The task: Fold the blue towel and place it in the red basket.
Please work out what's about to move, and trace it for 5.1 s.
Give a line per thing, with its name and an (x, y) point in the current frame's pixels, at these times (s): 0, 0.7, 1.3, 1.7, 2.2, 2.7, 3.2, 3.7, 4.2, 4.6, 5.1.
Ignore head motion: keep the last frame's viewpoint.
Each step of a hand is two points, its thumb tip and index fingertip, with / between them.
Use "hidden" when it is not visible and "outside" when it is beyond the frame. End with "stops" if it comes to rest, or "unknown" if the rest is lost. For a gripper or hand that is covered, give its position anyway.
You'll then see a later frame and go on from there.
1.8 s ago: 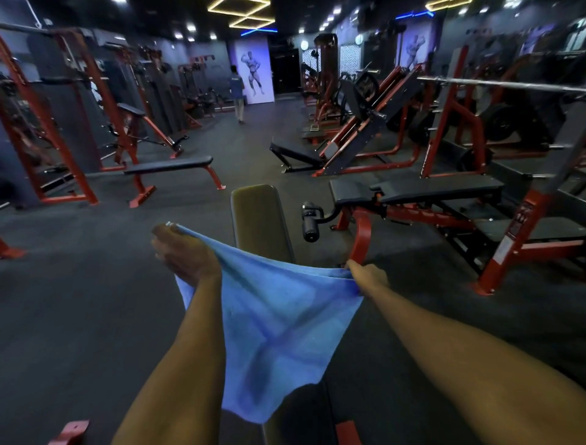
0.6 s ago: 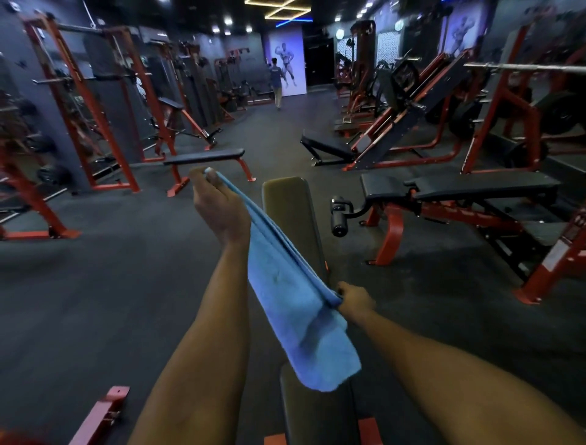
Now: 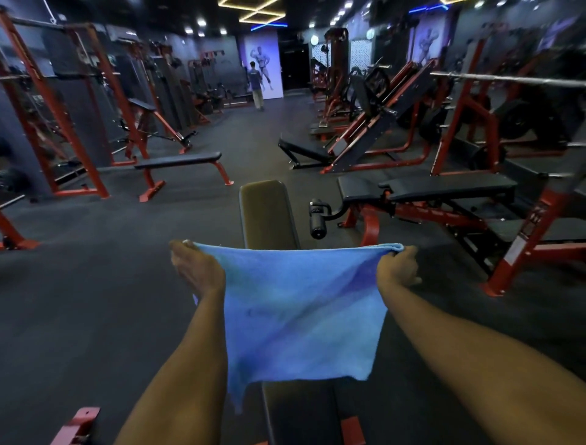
blue towel: (298, 312) (307, 331) (309, 303) (320, 289) (303, 289) (310, 273) (303, 271) (319, 260) (306, 297) (308, 291) (315, 300)
left hand: (184, 245)/(189, 248) (273, 239)/(262, 241) (287, 231)/(290, 221) (285, 286)/(279, 266) (303, 221)/(297, 223) (279, 254)/(274, 258) (295, 253)/(280, 254) (253, 243)/(249, 247) (288, 234)/(279, 227) (292, 229)/(296, 222) (276, 293)/(277, 280)
right hand: (396, 256)/(402, 254) (324, 238)/(327, 246) (295, 245)/(303, 241) (328, 218)/(329, 211) (325, 245)/(323, 225) (340, 199)/(345, 202) (327, 206)/(334, 205) (378, 204)/(383, 208) (324, 237)/(334, 245) (301, 257)/(306, 249) (318, 235)/(314, 239)

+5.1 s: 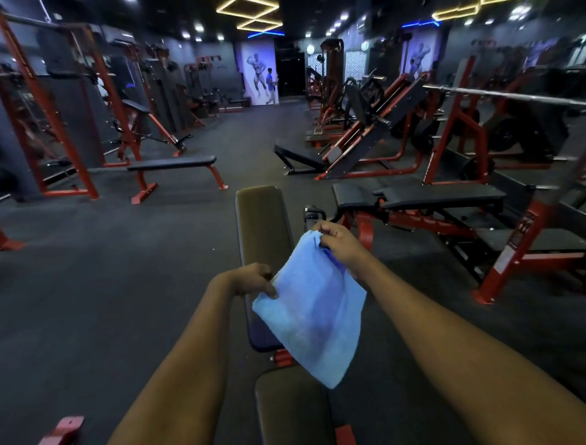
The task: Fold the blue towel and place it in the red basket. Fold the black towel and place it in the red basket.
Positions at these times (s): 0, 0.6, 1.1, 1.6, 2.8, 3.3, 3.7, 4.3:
blue towel: (313, 306) (260, 304) outside hidden hidden hidden hidden hidden
left hand: (276, 298)/(276, 285) (214, 277)/(207, 277) outside unknown
right hand: (318, 241)/(314, 245) (295, 259)/(289, 258) (188, 364)/(181, 368) unknown

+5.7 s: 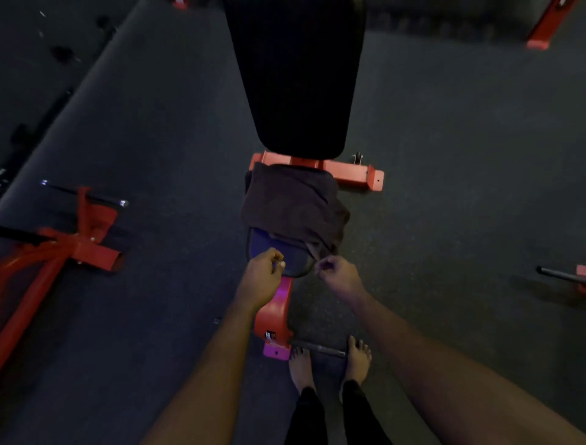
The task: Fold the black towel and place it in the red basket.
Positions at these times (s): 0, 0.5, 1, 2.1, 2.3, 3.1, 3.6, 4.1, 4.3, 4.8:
black towel: (295, 206) (293, 207) (289, 224) (340, 204) (358, 173) (312, 176) (297, 128) (387, 155) (377, 171) (319, 188)
left hand: (282, 263)/(280, 263) (276, 265)/(277, 256) (271, 197)/(282, 160) unknown
right hand: (316, 275)/(317, 273) (307, 263)/(309, 249) (308, 172)/(307, 159) unknown

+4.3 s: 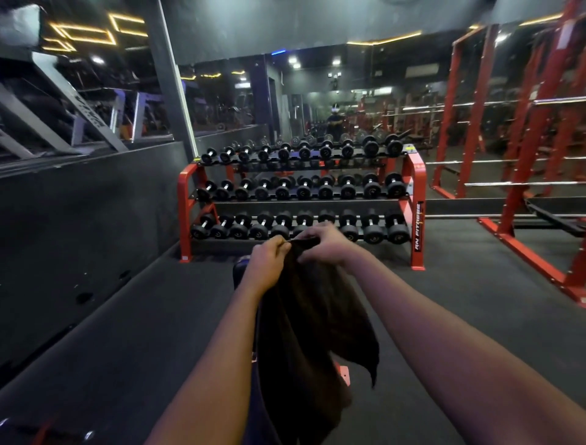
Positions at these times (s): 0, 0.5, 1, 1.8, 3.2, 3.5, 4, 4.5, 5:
black towel: (309, 335) (285, 350) (291, 331) (319, 324) (321, 330) (324, 310) (330, 332) (289, 341) (314, 338)
left hand: (288, 245)/(288, 255) (286, 288)/(286, 293) (298, 251)/(303, 253) (305, 247)/(307, 247) (309, 249)/(311, 242) (266, 279)/(276, 276) (274, 269)/(266, 267) (302, 255)/(297, 244) (291, 258)/(293, 251)
right hand: (299, 261)/(298, 246) (331, 211)/(335, 215) (303, 267)/(302, 250) (311, 264)/(310, 245) (326, 244)/(331, 246) (366, 225)/(361, 228) (356, 255)/(360, 249) (305, 272)/(310, 268) (293, 276)/(308, 276)

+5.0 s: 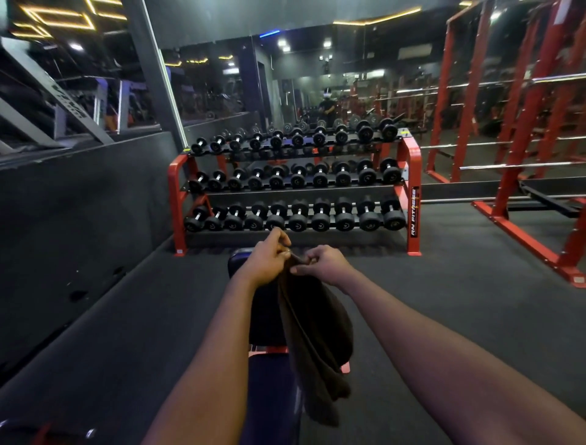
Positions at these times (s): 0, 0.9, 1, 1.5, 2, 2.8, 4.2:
black towel: (314, 335) (293, 332) (297, 338) (303, 338) (307, 310) (300, 339) (290, 290)
left hand: (287, 252)/(289, 244) (213, 257)/(214, 242) (212, 271)/(211, 253) (224, 269)/(233, 257) (209, 264)/(211, 253) (286, 253)/(292, 248) (284, 285)/(285, 273)
right hand: (291, 271)/(307, 271) (359, 296)/(374, 287) (369, 285)/(385, 275) (389, 282)/(386, 283) (383, 246)/(390, 251) (292, 270)/(296, 263) (308, 223)/(311, 223)

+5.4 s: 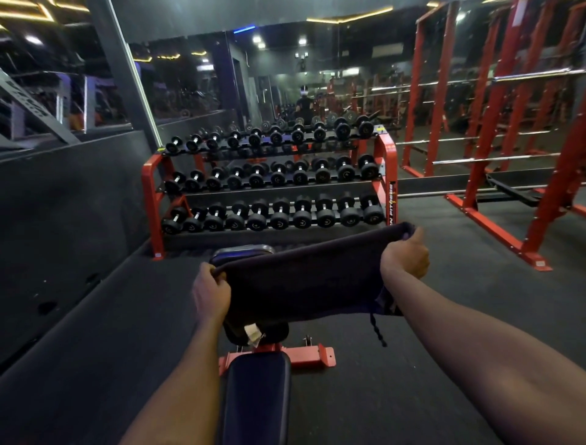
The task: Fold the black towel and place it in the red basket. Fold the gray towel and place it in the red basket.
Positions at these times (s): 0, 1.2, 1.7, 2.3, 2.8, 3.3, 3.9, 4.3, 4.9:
black towel: (309, 280) (319, 297) (343, 296) (466, 386) outside hidden hidden hidden hidden
left hand: (220, 279)/(220, 275) (280, 282)/(290, 254) (326, 270)/(310, 265) (445, 343)/(415, 319) unknown
right hand: (410, 237)/(411, 236) (320, 263)/(308, 253) (397, 272)/(386, 261) (556, 400)/(552, 406) unknown

